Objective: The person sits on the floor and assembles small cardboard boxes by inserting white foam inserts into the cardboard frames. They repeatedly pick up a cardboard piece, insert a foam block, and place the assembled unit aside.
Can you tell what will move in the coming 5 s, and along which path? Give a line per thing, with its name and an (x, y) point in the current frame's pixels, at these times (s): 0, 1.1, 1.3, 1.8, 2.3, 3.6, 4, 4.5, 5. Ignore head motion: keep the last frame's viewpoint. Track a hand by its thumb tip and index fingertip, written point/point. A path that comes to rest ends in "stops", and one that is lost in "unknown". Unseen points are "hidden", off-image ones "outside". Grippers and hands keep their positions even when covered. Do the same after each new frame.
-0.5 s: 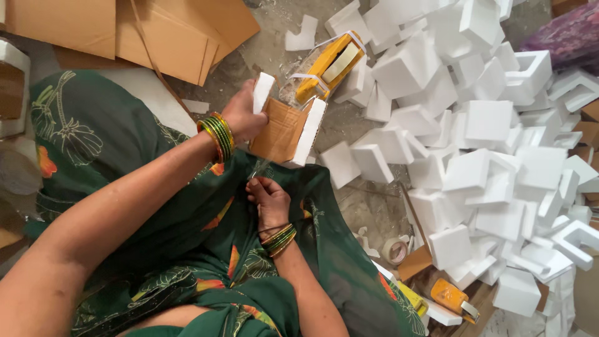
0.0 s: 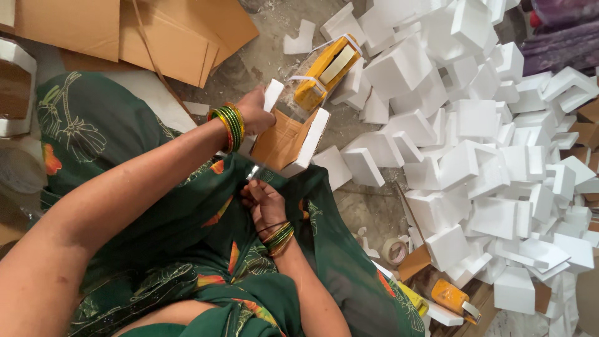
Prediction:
cardboard and white foam U-shaped box: (285, 138) (296, 139) (297, 136) (305, 137) (286, 144) (288, 147) (280, 147) (275, 158) (276, 174)
left hand: (270, 119)/(267, 100) (284, 114)/(281, 99) (286, 104)/(286, 95) (280, 125)/(284, 82) (264, 134)/(278, 95) (265, 136)/(277, 96) (260, 140)/(274, 101) (244, 170)/(271, 149) (249, 183)/(273, 177)
right hand: (254, 183)/(252, 183) (264, 166)/(260, 168) (271, 160)/(273, 158) (309, 152)/(297, 140) (323, 102)/(317, 107) (317, 97)/(313, 99) (304, 112)/(301, 115) (319, 123)/(307, 122) (303, 150)/(294, 142)

